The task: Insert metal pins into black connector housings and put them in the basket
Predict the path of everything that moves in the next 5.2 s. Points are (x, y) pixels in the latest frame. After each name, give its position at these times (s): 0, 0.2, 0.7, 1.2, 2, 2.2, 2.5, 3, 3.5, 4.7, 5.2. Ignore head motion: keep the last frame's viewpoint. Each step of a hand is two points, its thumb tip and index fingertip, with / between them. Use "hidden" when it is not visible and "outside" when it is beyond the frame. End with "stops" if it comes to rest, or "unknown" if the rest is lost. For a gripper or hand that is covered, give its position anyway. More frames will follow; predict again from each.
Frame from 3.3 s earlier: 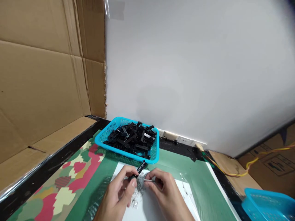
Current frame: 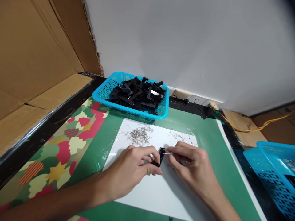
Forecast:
thin metal needle tool: (168, 153) (168, 154) (167, 153) (164, 155) (167, 152) (163, 155) (165, 159) (178, 152) (169, 150) (168, 155) (179, 140)
right hand: (170, 153)/(164, 156) (170, 152)/(164, 155) (172, 153)/(166, 159) (170, 154)/(167, 164) (172, 153)/(162, 154) (171, 155)/(162, 157) (172, 156)/(162, 158) (171, 149)/(169, 154) (164, 147)/(165, 153) (166, 152)/(165, 154) (177, 143)/(170, 141)

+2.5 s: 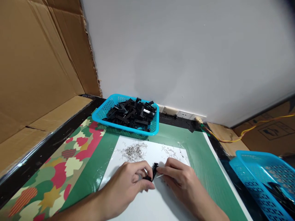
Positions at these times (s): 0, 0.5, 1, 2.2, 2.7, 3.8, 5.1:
thin metal needle tool: (159, 176) (170, 167) (162, 166) (162, 171) (169, 155) (167, 154) (166, 152)
right hand: (165, 171)/(156, 174) (163, 164)/(162, 170) (157, 163)/(159, 169) (159, 168)/(159, 170) (168, 158)/(162, 157) (161, 154)/(159, 159) (161, 156)/(157, 166)

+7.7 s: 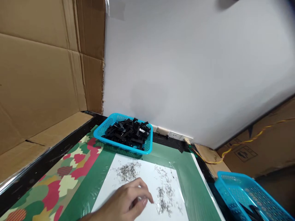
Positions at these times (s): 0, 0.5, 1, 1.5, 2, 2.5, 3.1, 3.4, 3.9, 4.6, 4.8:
black connector housing: hidden hidden hidden hidden (141, 177) (141, 190) (144, 190) (145, 187) (148, 193) (147, 190) (151, 188)
thin metal needle tool: hidden hidden hidden (163, 173) (157, 171) (159, 175) (161, 173) (157, 178) (160, 184) (155, 210) (156, 210)
left hand: (149, 202)/(153, 206) (137, 141)/(139, 139) (141, 130)/(139, 132) (138, 136)/(134, 142) (140, 167)/(137, 173) (144, 179)/(137, 185) (145, 178)/(140, 185) (145, 180)/(141, 183) (146, 182)/(148, 189) (147, 183)/(141, 192) (147, 183)/(142, 194)

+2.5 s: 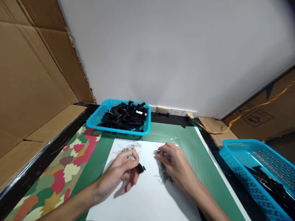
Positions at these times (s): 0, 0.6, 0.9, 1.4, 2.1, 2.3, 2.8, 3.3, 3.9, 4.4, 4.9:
black connector housing: (139, 168) (142, 167) (143, 165) (146, 170) (143, 167) (148, 165) (146, 160) (147, 158) (147, 159) (144, 160) (149, 164)
thin metal needle tool: (159, 151) (160, 150) (155, 155) (157, 160) (153, 183) (153, 184) (155, 183) (152, 188) hidden hidden hidden
left hand: (141, 157)/(136, 164) (142, 157)/(139, 163) (142, 159)/(140, 161) (142, 161)/(146, 166) (142, 162)/(138, 169) (143, 162)/(139, 171) (141, 163)/(143, 159) (142, 169)/(148, 155) (141, 168)/(148, 155) (139, 166)/(145, 156) (141, 173)/(145, 162)
right hand: (159, 153)/(157, 155) (160, 150)/(160, 155) (156, 155)/(158, 160) (151, 163)/(152, 169) (146, 173)/(142, 168) (149, 172)/(143, 169) (153, 172)/(149, 173) (154, 174)/(147, 174) (156, 173)/(149, 170) (153, 169)/(149, 159) (162, 171)/(149, 164)

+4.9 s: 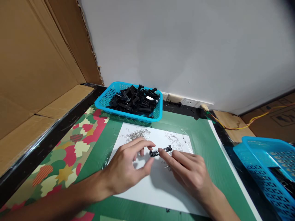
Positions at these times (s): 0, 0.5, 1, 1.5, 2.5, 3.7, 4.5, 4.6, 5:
black connector housing: (161, 151) (157, 150) (154, 153) (152, 154) (152, 155) (142, 148) (144, 149) (147, 144) (154, 152)
thin metal needle tool: hidden (169, 152) (172, 146) (169, 143) (162, 149) (151, 135) (153, 136) (157, 135) (171, 146)
left hand: (152, 158)/(156, 148) (148, 153)/(151, 153) (149, 156)/(151, 157) (147, 155)/(152, 156) (148, 157)/(149, 162) (136, 134)/(140, 138) (143, 136)/(144, 145) (142, 136)/(145, 141) (147, 142)/(148, 136)
right hand: (173, 159)/(161, 151) (170, 152)/(160, 144) (165, 149)/(162, 156) (162, 146)/(158, 154) (159, 150)/(156, 159) (153, 138)/(150, 140) (155, 141)/(153, 143) (157, 140)/(155, 142) (163, 150)/(165, 147)

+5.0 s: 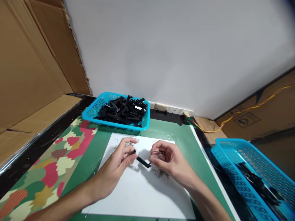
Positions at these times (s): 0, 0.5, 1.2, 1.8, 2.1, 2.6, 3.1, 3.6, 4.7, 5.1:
black connector housing: (142, 161) (135, 160) (132, 165) (132, 166) (132, 167) (134, 169) (134, 174) (133, 171) (130, 171) (130, 171)
thin metal needle tool: (157, 153) (153, 159) (147, 175) (145, 177) (145, 178) (146, 181) (146, 185) (144, 187) (140, 191) (138, 192)
left hand: (135, 151)/(136, 145) (134, 148)/(139, 148) (132, 150)/(137, 155) (133, 151)/(136, 157) (133, 151)/(136, 158) (133, 151)/(136, 160) (137, 155)/(138, 165) (135, 152)/(138, 162) (134, 153)/(136, 164) (135, 154)/(137, 165)
right hand: (150, 157)/(152, 154) (148, 160)/(149, 162) (140, 175)/(138, 181) (138, 177)/(137, 186) (138, 181)/(137, 188) (139, 182)/(139, 189) (138, 189)/(139, 195) (139, 184)/(138, 195) (144, 183)/(136, 191) (144, 185)/(135, 193)

